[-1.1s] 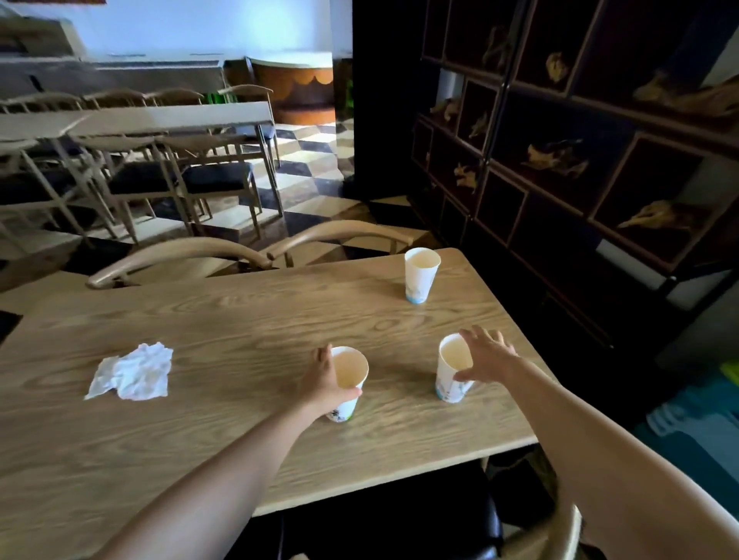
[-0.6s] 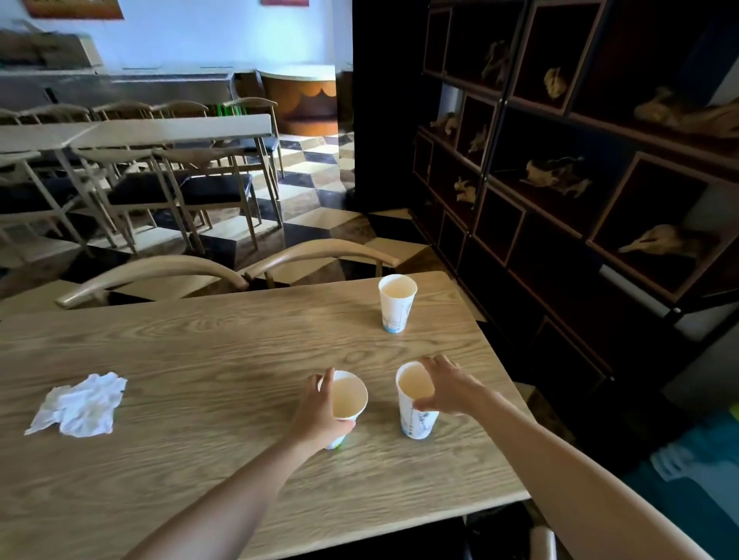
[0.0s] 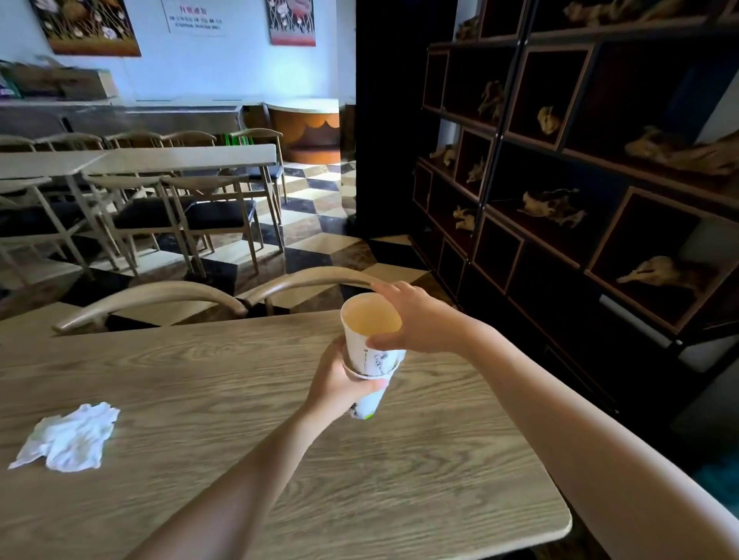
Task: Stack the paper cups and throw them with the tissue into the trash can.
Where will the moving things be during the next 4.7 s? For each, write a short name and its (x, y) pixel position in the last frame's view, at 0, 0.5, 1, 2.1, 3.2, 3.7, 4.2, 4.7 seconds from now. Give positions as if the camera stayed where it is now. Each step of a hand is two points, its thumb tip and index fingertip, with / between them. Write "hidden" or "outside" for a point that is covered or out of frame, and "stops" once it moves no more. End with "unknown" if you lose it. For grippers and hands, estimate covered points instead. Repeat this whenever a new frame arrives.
white paper cup with green base mark: (368, 390) (370, 352) (344, 365) (218, 412) outside outside outside (68, 494)
white printed paper cup: (373, 335) (374, 325) (343, 352) (223, 393) outside outside outside (92, 467)
white paper cup with blue base mark: (391, 342) (391, 342) (391, 329) (241, 324) outside outside outside (81, 456)
crumpled white tissue: (69, 438) (69, 438) (69, 438) (69, 438) (69, 438) (52, 446) (35, 439) (121, 461)
left hand: (387, 387)/(366, 346) (392, 344)/(372, 304) (355, 372)/(335, 337) (236, 412)/(214, 378) outside outside outside (114, 484)/(90, 417)
right hand: (365, 341)/(371, 277) (368, 334)/(380, 287) (380, 336)/(396, 302) (259, 334)/(265, 325) (15, 470)/(17, 425) (72, 457)/(67, 447) (38, 428)/(23, 430) (79, 449)/(71, 443)

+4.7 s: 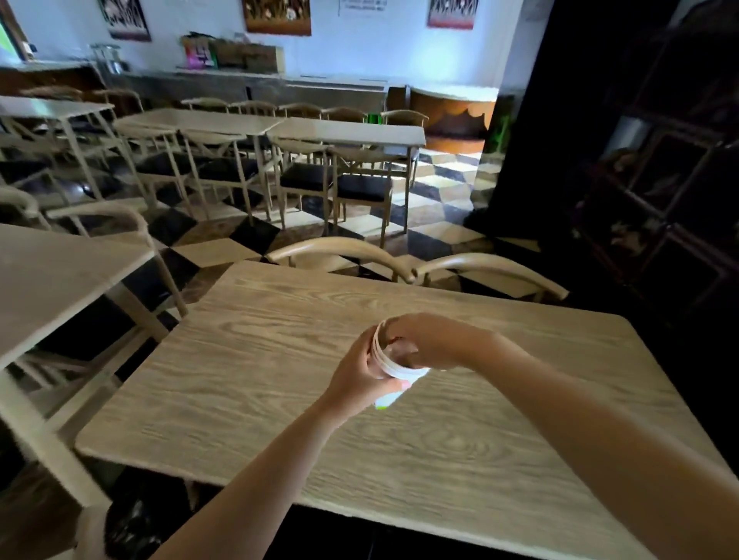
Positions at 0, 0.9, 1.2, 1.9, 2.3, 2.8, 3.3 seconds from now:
white paper cup with green base mark: (391, 386) outside outside outside outside outside outside
white paper cup with blue base mark: (393, 360) outside outside outside outside outside outside
crumpled white tissue: (401, 375) outside outside outside outside outside hidden
left hand: (408, 391)/(395, 333) outside/(729, 483) outside outside outside outside/(724, 469) outside/(724, 471)
right hand: (398, 354)/(382, 348) outside outside outside outside outside/(670, 543) outside/(691, 552)

